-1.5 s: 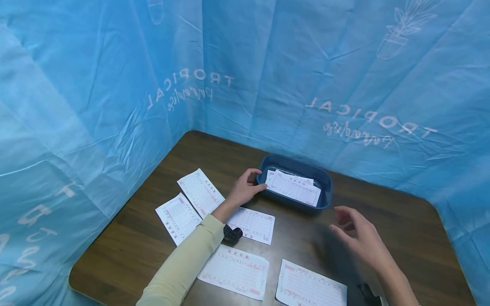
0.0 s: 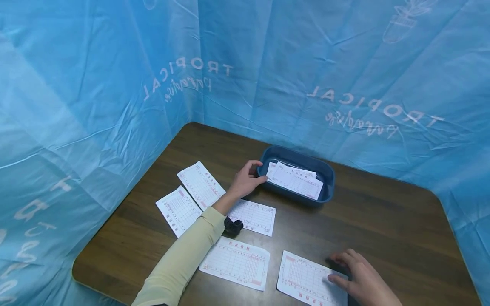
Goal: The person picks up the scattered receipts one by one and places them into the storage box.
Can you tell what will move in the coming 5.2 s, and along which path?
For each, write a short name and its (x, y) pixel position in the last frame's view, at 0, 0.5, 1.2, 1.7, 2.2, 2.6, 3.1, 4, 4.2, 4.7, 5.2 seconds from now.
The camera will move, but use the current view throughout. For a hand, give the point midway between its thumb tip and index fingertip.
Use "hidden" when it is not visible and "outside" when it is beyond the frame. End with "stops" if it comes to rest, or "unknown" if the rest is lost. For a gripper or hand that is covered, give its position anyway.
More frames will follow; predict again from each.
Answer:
white receipt with red print: (311, 281) (312, 280) (312, 279) (310, 281) (309, 277) (310, 273) (313, 267) (319, 248) (320, 243) (319, 234) (320, 223)
right hand: (329, 271) (328, 278) (328, 281) (328, 287) (326, 284) (329, 280) (333, 272) (337, 252) (337, 248) (338, 239) (337, 229)

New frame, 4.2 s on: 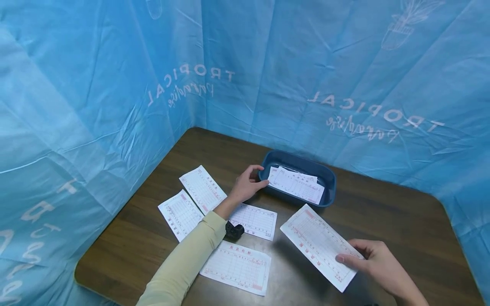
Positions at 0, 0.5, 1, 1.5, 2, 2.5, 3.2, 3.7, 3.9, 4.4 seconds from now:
white receipt with red print: (320, 247) (319, 237) (320, 226) (323, 208) (323, 197) (319, 193) (311, 189) (311, 187) (310, 185) (312, 181)
right hand: (338, 252) (339, 243) (338, 233) (340, 217) (339, 207) (334, 201) (327, 197) (327, 194) (326, 193) (327, 189)

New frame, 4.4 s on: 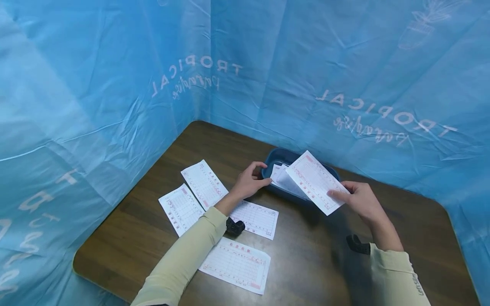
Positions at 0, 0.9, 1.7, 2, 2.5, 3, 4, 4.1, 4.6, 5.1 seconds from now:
white receipt with red print: (316, 182) (310, 174) (300, 178) (301, 181) stops
left hand: (270, 172) (270, 172) (269, 173) (269, 173) (270, 173) (269, 173) (270, 173) (270, 173) (250, 169) (216, 162)
right hand: (331, 190) (326, 182) (314, 183) (318, 177) (332, 180) (338, 183) (335, 195) stops

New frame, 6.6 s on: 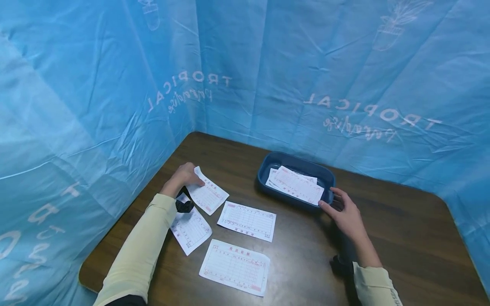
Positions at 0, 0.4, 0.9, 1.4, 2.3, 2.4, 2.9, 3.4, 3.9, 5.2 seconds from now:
white receipt with red print: (206, 191) (207, 190) (208, 182) (216, 176) (233, 165) (235, 166) (247, 166) (254, 169) (265, 167) (285, 170)
left hand: (200, 180) (196, 175) (195, 165) (202, 159) (216, 154) (219, 153) (229, 154) (239, 156) (249, 157) (271, 160)

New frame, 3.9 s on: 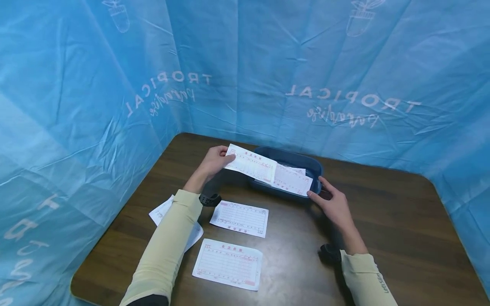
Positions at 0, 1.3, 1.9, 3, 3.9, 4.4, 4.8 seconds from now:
white receipt with red print: (250, 163) (270, 164) (282, 167) (283, 177) stops
left hand: (235, 154) (257, 155) (270, 157) (271, 155) (258, 157) (244, 165) (235, 169)

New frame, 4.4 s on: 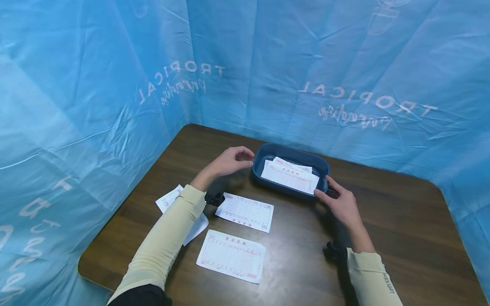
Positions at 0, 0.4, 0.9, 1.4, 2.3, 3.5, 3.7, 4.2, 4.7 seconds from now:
white receipt with red print: (169, 200) (169, 200) (169, 200) (169, 200) (169, 200) (169, 200) (169, 200) (182, 213) (181, 214)
left hand: (253, 160) (244, 164) (224, 169) (214, 169) (199, 173) (183, 186) (181, 188) (179, 193) (178, 194)

